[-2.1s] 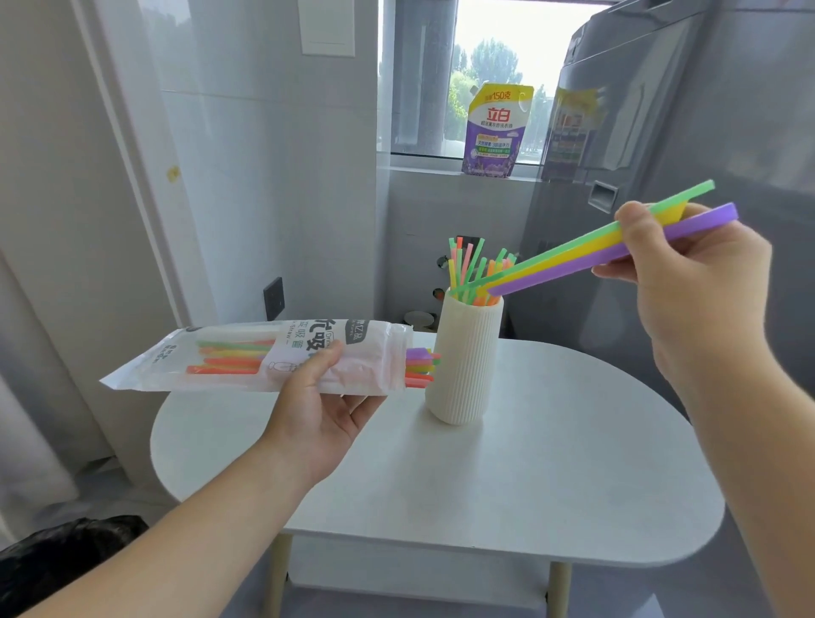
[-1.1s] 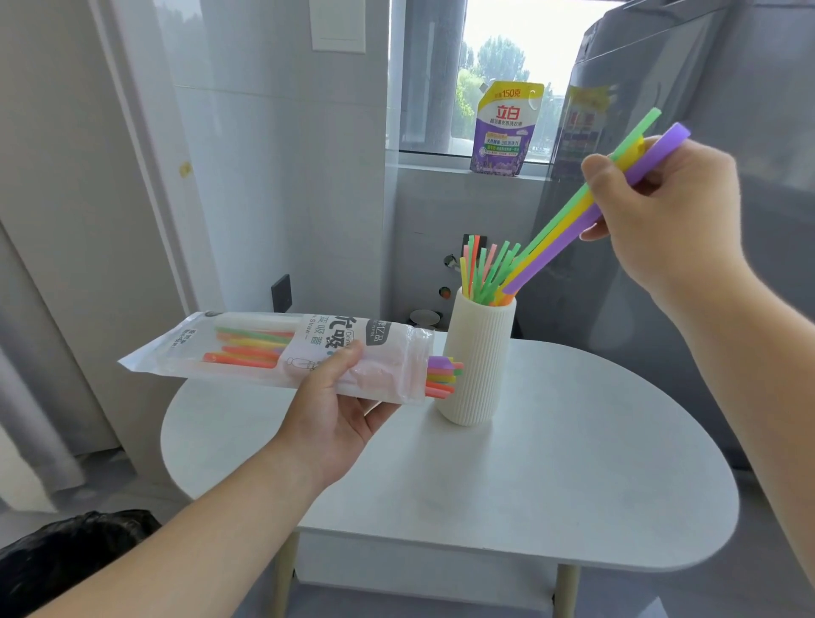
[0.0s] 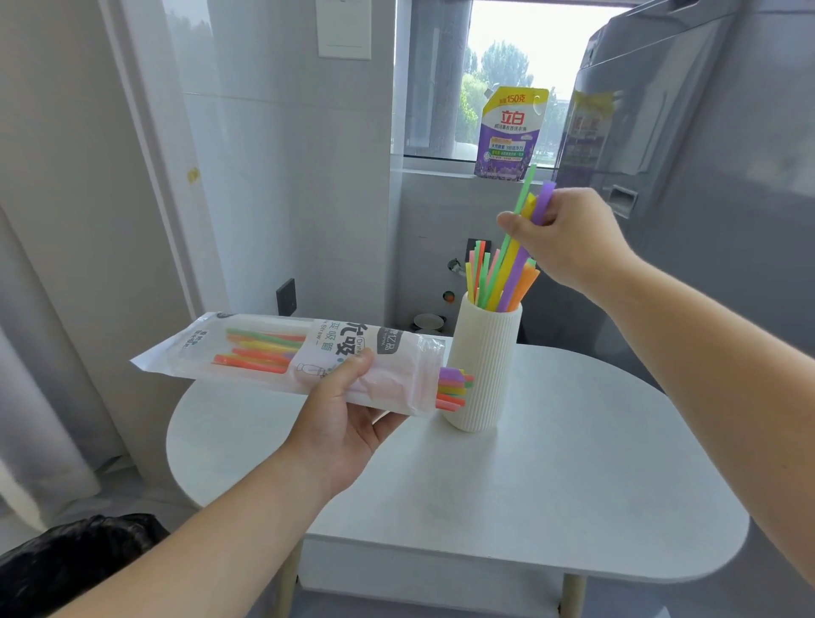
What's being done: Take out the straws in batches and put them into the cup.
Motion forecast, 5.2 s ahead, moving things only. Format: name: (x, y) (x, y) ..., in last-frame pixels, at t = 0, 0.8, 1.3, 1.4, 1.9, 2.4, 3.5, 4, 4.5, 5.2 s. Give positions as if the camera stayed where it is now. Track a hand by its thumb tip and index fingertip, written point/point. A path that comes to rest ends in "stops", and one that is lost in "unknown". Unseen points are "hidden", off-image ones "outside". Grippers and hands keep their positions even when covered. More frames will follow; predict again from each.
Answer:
bunch of purple and yellow straws: hidden hidden (392, 367) (403, 362) (431, 359) (458, 364) (528, 324) (620, 262) (641, 227) (628, 209)
left hand: (377, 351)/(380, 339) (385, 352)/(389, 340) (396, 356)/(398, 340) (395, 355)/(398, 340) (388, 356)/(393, 345) (387, 353)/(390, 339) (371, 348)/(377, 339) (367, 348)/(367, 335) (371, 351)/(373, 339) (374, 353)/(377, 341)
right hand: (503, 208)/(521, 240) (484, 345)/(477, 358) (472, 386)/(468, 393) (492, 376)/(482, 385) (509, 368)/(500, 371) (502, 360)/(490, 368) (573, 309)/(559, 307) (669, 231)/(657, 238) (673, 184)/(670, 178) (655, 155)/(657, 152)

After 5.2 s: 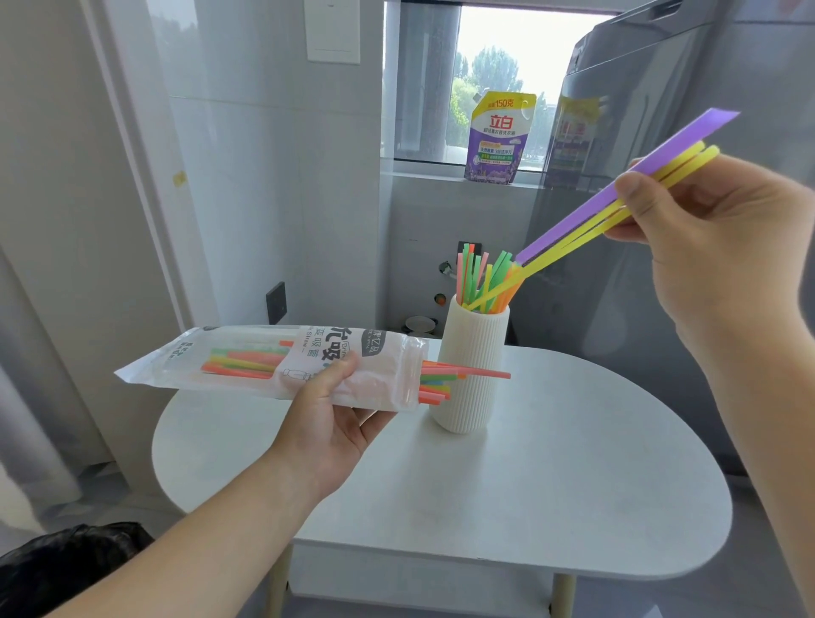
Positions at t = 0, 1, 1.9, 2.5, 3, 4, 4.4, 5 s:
clear plastic straw bag: (280, 363) (281, 361) (289, 361) (294, 361) (293, 361) (304, 344) (301, 347) (295, 351)
bunch of purple and yellow straws: (605, 213) (595, 187) (501, 254) (484, 276) hidden hidden hidden hidden
left hand: (362, 355)/(365, 344) (362, 354)/(365, 340) (368, 356)/(372, 342) (371, 355)/(376, 343) (370, 355)/(377, 346) (396, 371)/(395, 347) (391, 368)/(390, 347) (384, 362)/(384, 345)
right hand: (631, 160)/(632, 157) (616, 128)/(612, 119) (491, 224)/(502, 243) (476, 247)/(521, 167) (512, 224)/(512, 212) (474, 394)/(464, 397) (481, 390)/(476, 387) (488, 394)/(485, 398)

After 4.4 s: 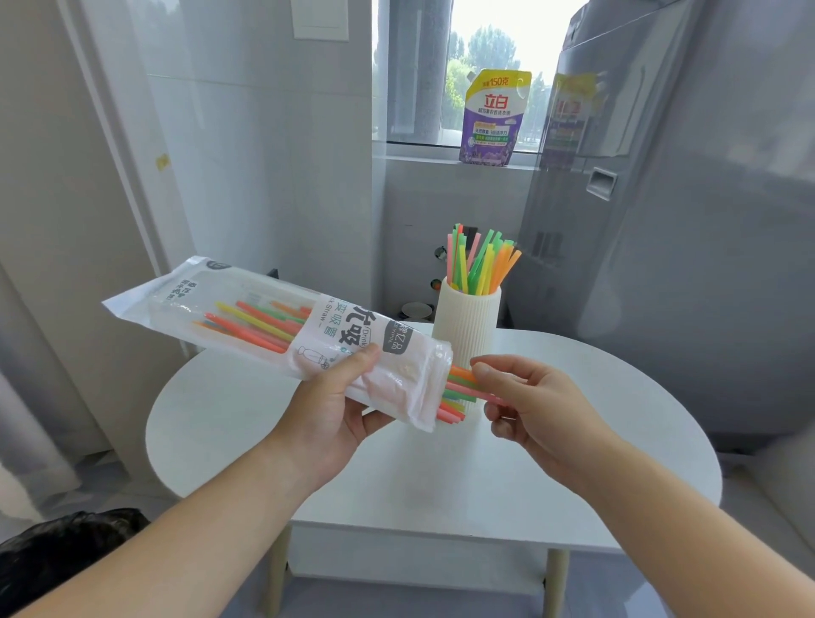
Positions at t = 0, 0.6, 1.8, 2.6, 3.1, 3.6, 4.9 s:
clear plastic straw bag: (289, 331) (283, 335) (291, 344) (297, 347) (296, 348) (277, 350) (276, 350)
bunch of orange and red straws: (392, 354) (400, 349) (467, 345) (476, 338) (481, 336) (535, 308) (606, 206)
left hand: (381, 351)/(380, 330) (374, 345)/(374, 328) (378, 346)/(379, 331) (384, 348)/(387, 333) (379, 349)/(388, 336) (359, 342)/(365, 331) (355, 345)/(359, 334)
right hand: (472, 371)/(468, 369) (479, 376)/(476, 379) (522, 323)/(522, 332) (515, 325)/(499, 326) (523, 321)/(501, 331) (562, 288)/(542, 299) (622, 172)/(608, 186)

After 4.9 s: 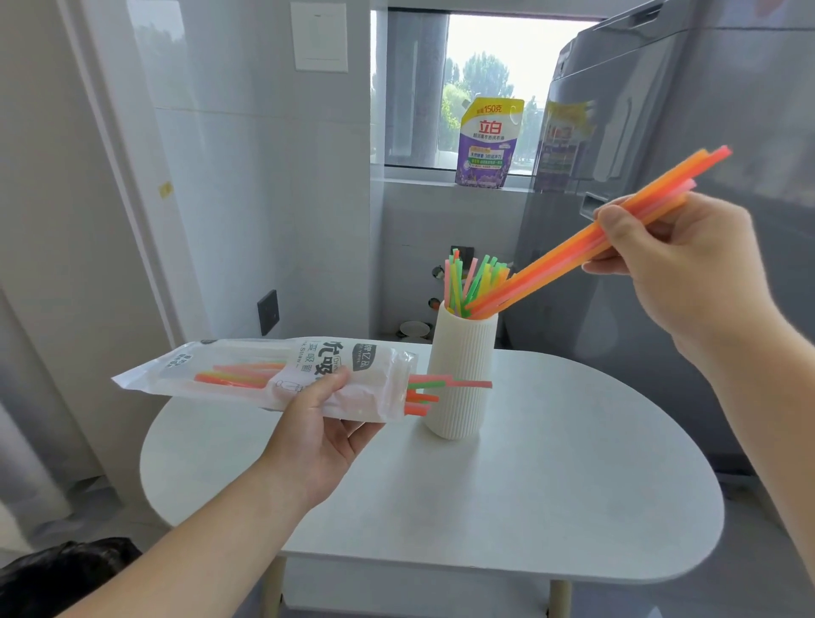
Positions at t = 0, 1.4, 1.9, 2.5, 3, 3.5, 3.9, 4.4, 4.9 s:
clear plastic straw bag: (274, 376) (287, 375) (288, 373) (289, 362) (288, 362) (279, 366) (285, 368) (292, 369) (293, 370)
bunch of orange and red straws: (596, 237) (465, 291) hidden hidden hidden hidden hidden hidden hidden
bunch of pink, green and orange straws: hidden hidden hidden (393, 370) (388, 378) (413, 378) (448, 375) (460, 377) (465, 371)
left hand: (353, 370)/(357, 359) (364, 377)/(370, 361) (365, 376)/(369, 358) (378, 375)/(383, 357) (380, 378)/(383, 358) (368, 371)/(369, 355) (371, 370)/(374, 353) (380, 376)/(383, 358) (380, 374)/(382, 356)
right hand: (610, 205)/(597, 218) (462, 247)/(454, 238) (465, 246)/(457, 232) (454, 396)/(456, 393) (456, 401)/(460, 394) (493, 380)/(493, 380) (492, 367)/(479, 371) (479, 364)/(470, 361) (492, 353)/(479, 357)

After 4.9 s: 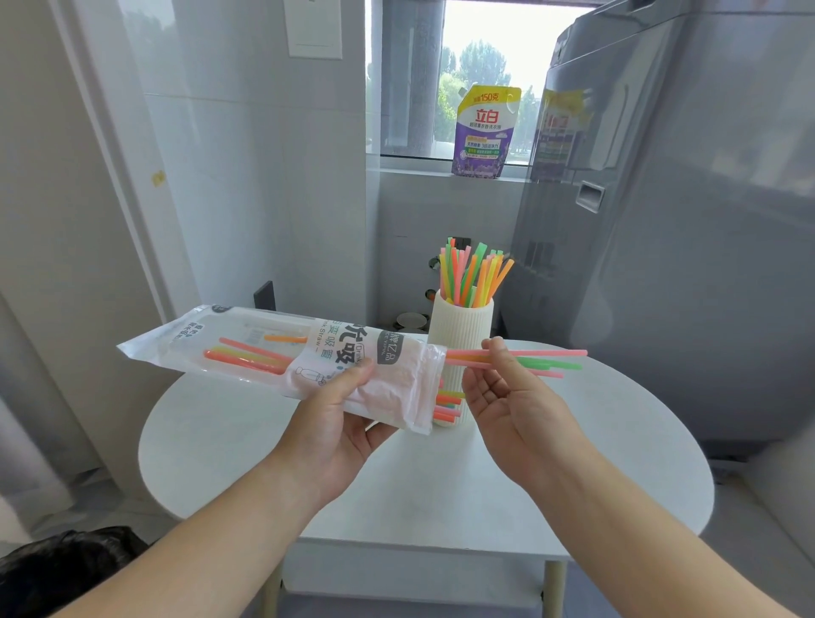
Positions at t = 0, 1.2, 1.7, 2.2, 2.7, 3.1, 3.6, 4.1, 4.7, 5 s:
clear plastic straw bag: (290, 358) (244, 367) (269, 366) (270, 365) (272, 364) (276, 363) (277, 362) (280, 361) stops
bunch of pink, green and orange straws: (461, 358) (583, 280) (671, 219) (615, 149) (555, 185) (501, 199) (469, 234) (456, 268) (456, 268) hidden
left hand: (377, 362)/(378, 344) (331, 352)/(339, 344) (353, 355)/(357, 344) (355, 357)/(359, 344) (357, 357)/(359, 345) (358, 359)/(362, 346) (359, 358)/(364, 346) (360, 359)/(364, 346) (360, 360)/(363, 346) (365, 359)/(370, 348)
right hand: (488, 340)/(475, 345) (606, 259)/(599, 275) (723, 162)/(696, 182) (590, 161)/(588, 163) (558, 170)/(567, 182) (496, 195)/(508, 214) (465, 241)/(495, 255) (459, 241)/(489, 214) (439, 260)/(454, 239) (457, 238)/(468, 196)

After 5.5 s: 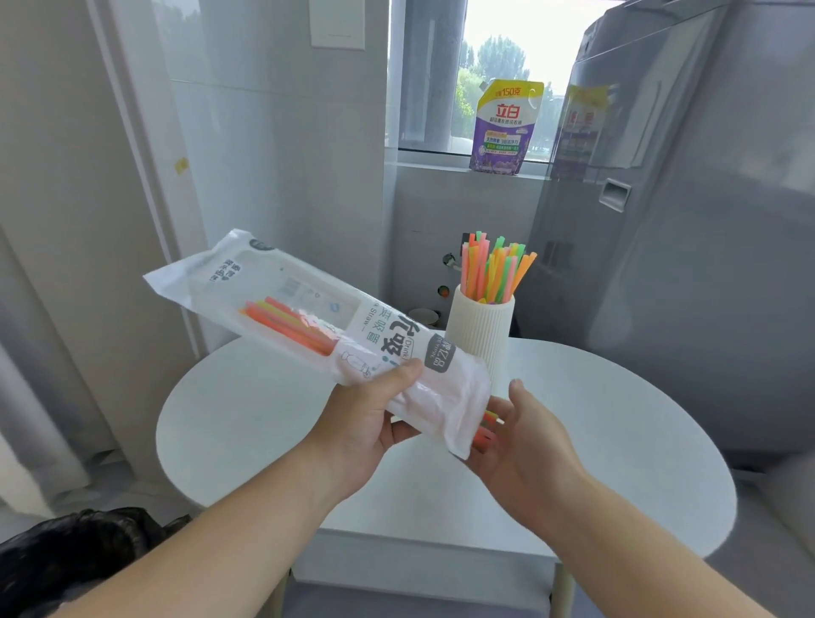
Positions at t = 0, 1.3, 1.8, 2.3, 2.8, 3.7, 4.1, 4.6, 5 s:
clear plastic straw bag: (329, 331) (324, 348) (325, 353) (331, 357) (325, 356) (324, 356) (303, 354) (303, 354) (312, 356)
bunch of pink, blue, yellow and green straws: hidden (423, 377) (440, 371) (461, 363) (447, 358) (499, 341) (578, 296) (661, 243) (640, 224)
left hand: (421, 366)/(421, 339) (404, 360)/(405, 349) (401, 357)/(405, 352) (406, 353)/(414, 351) (403, 350)/(409, 345) (398, 348)/(404, 344) (376, 344)/(384, 343) stops
right hand: (506, 383)/(455, 397) (501, 383)/(490, 391) (527, 370)/(515, 373) (528, 346)/(517, 359) (525, 341)/(496, 344) (572, 315)/(550, 325) (646, 255)/(626, 282) (773, 170)/(722, 205) (692, 157)/(677, 177)

